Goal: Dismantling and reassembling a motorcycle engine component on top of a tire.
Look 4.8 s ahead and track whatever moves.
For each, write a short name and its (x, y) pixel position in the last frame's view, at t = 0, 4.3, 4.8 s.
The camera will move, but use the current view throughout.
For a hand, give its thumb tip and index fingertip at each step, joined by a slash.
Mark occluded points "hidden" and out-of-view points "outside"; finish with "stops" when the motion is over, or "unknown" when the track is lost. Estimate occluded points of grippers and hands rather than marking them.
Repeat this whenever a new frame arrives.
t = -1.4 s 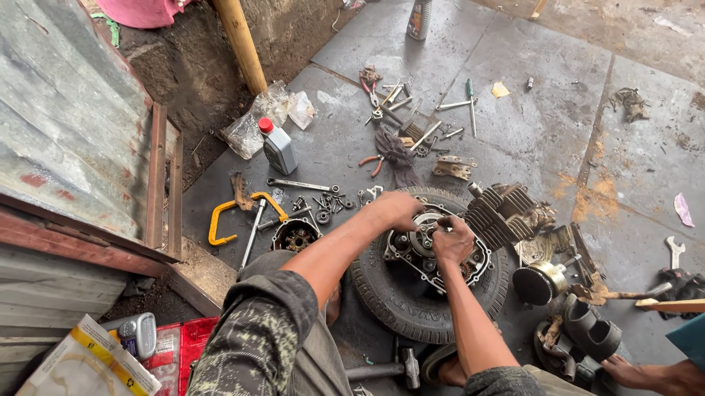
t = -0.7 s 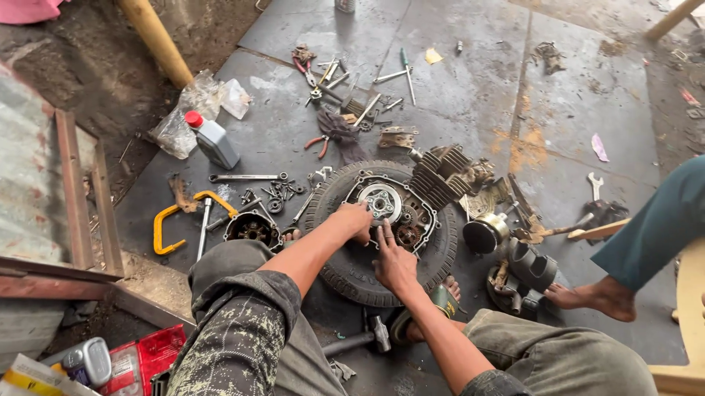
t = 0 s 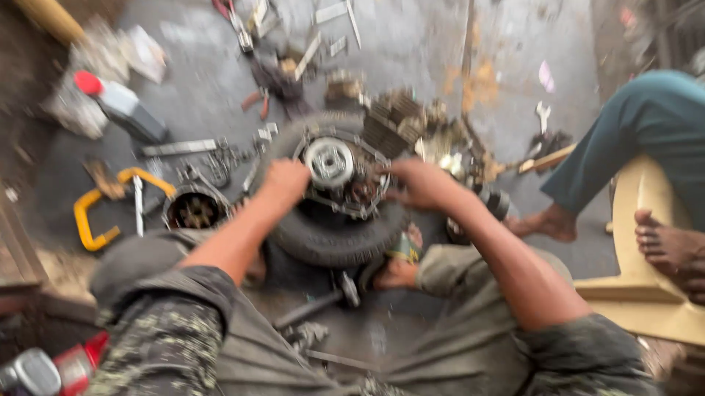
left hand: (300, 176)/(300, 177) (327, 169)/(311, 147) (325, 167)/(309, 148)

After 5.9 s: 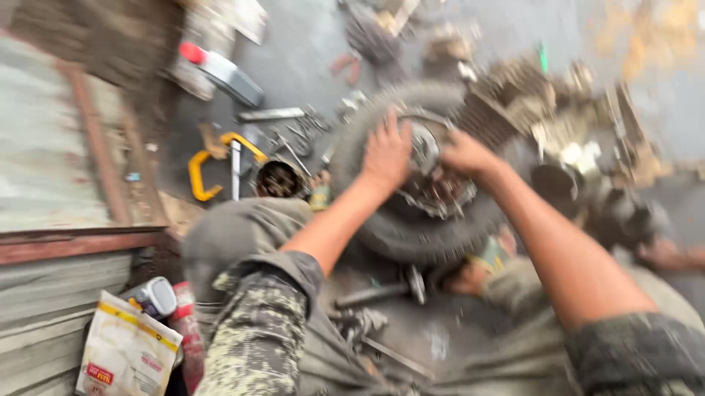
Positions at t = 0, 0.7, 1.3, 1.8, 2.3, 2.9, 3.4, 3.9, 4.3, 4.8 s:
motorcycle engine with open crankcase and finned cylinder: (452, 154) (443, 150) (443, 151) (441, 149) (442, 170) (426, 168) (400, 196) stops
steel T-handle socket wrench: hidden hidden hidden hidden hidden (271, 50) (275, 79) (327, 94) (398, 115) (423, 91)
left hand: (405, 150)/(403, 119) (409, 174)/(398, 132) (415, 170)/(391, 144) (414, 169)/(393, 141) (411, 178)/(398, 149) (297, 138)/(288, 144) (263, 126)/(258, 116) (243, 69)/(240, 77) (385, 126)/(387, 128) (420, 133)/(439, 121)
right hand: (437, 155)/(428, 141) (429, 169)/(429, 145) (424, 170)/(427, 142) (424, 169)/(427, 142) (435, 158)/(433, 131) (435, 176)/(417, 146) outside/(539, 356) outside/(525, 327) (450, 119)/(437, 86) (409, 121)/(397, 85)

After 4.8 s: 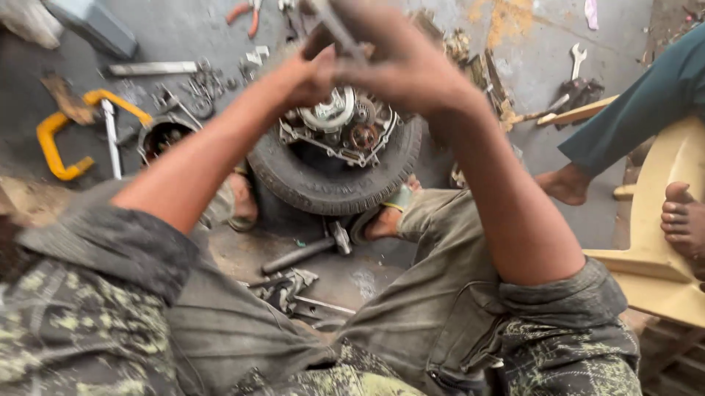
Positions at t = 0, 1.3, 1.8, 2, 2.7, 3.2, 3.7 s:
steel T-handle socket wrench: (339, 33) (299, 82) (354, 50) (349, 67) (370, 63) (382, 54) (380, 55)
left hand: (336, 85)/(355, 71) (328, 74)/(342, 60) (352, 90)/(352, 86) (351, 77)/(354, 65) (367, 74)/(379, 60) (387, 77)/(390, 48) (376, 69)/(390, 46)
right hand: (330, 60)/(314, 14) (276, 92)/(287, 71) (343, 58)/(322, 37) (297, 83)/(299, 60) (327, 76)/(341, 84) (312, 95)/(307, 95) outside/(420, 23)

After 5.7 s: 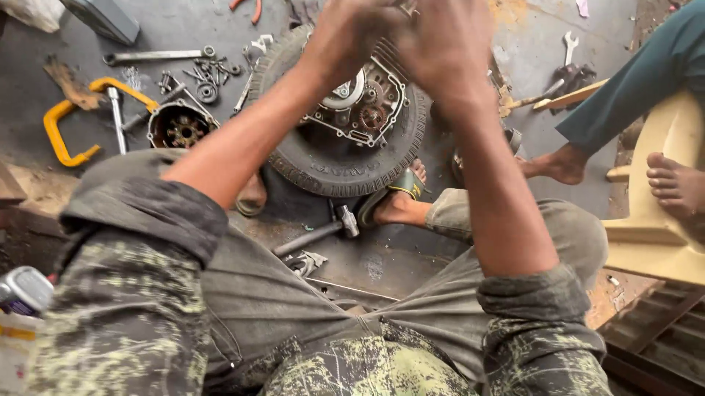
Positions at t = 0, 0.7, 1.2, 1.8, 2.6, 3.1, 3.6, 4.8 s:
motorcycle engine with open crankcase and finned cylinder: (363, 97) (363, 97) (345, 97) (338, 109) (363, 115) (357, 92) stops
steel T-handle socket wrench: (399, 11) (392, 23) (362, 40) (343, 45) (364, 60) (382, 32) hidden (360, 7)
left hand: (376, 41)/(380, 43) (386, 52)/(401, 40) (343, 96)/(356, 65) (327, 118)/(329, 55) (331, 115)/(330, 61) (331, 123)/(335, 60) (332, 116)/(330, 67) (325, 129)/(324, 61)

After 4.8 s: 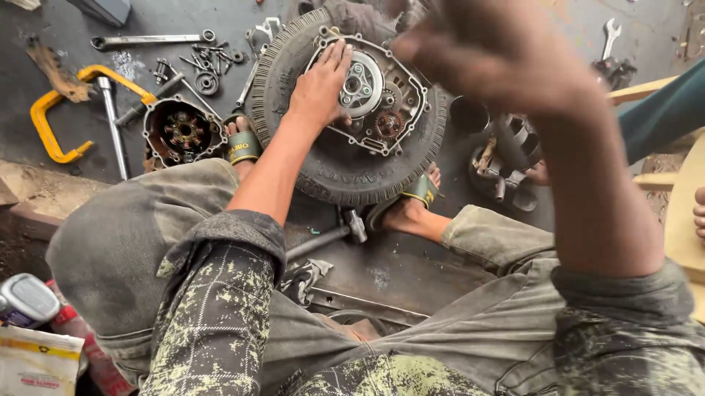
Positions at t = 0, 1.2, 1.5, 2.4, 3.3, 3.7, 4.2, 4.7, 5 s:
motorcycle engine with open crankcase and finned cylinder: (380, 90) (376, 95) (377, 99) (374, 110) (377, 119) (378, 129) (387, 108) (396, 88) (363, 126)
steel T-handle socket wrench: (416, 17) (402, 77) (418, 59) (399, 94) (421, 100) (388, 103) (337, 108) (339, 89) (345, 88)
left hand: (345, 125)/(348, 47) (345, 131)/(347, 50) (345, 130)/(348, 52) (345, 130)/(349, 58) (347, 122)/(346, 79) (366, 98)/(355, 69) (344, 107)/(337, 71) (333, 96)/(332, 62) (343, 114)/(332, 74)
right hand: (423, 1)/(435, 37) outside/(398, 45) outside/(435, 40) (353, 19)/(361, 45) (306, 60)/(342, 68) (296, 101)/(289, 67) (293, 133)/(316, 107) (328, 37)/(323, 47) (284, 78)/(296, 75)

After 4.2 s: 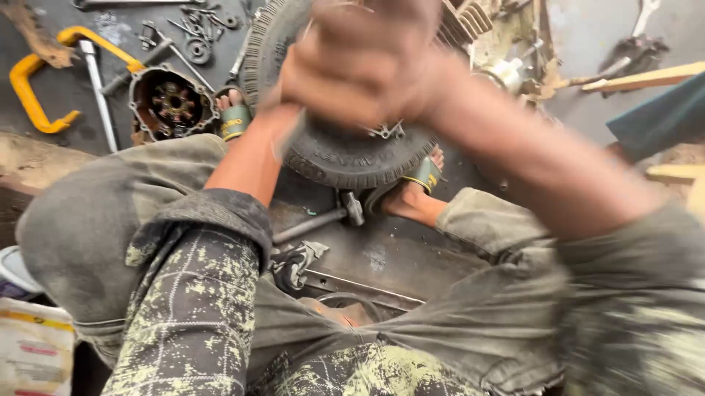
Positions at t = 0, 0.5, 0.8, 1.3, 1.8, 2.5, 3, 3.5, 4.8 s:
motorcycle engine with open crankcase and finned cylinder: (396, 81) (407, 58) (369, 99) (385, 73) (410, 73) (395, 63) (387, 70) (390, 74) (386, 78)
steel T-handle socket wrench: (342, 77) (344, 55) (352, 53) (366, 51) (406, 104) (425, 24) (434, 20) (352, 1) outside
left hand: (349, 77)/(344, 36) (339, 64)/(340, 25) (349, 85)/(338, 39) (343, 91)/(330, 23) (350, 90)/(349, 55) (357, 104)/(360, 23) (350, 104)/(352, 24) (351, 106)/(353, 33) (347, 101)/(353, 19)
right hand: (291, 103)/(317, 74) outside/(328, 3) (284, 40)/(298, 37) (314, 30)/(313, 8) (379, 99)/(360, 34) (448, 34)/(431, 6) (353, 7)/outside (351, 47)/(342, 23) outside

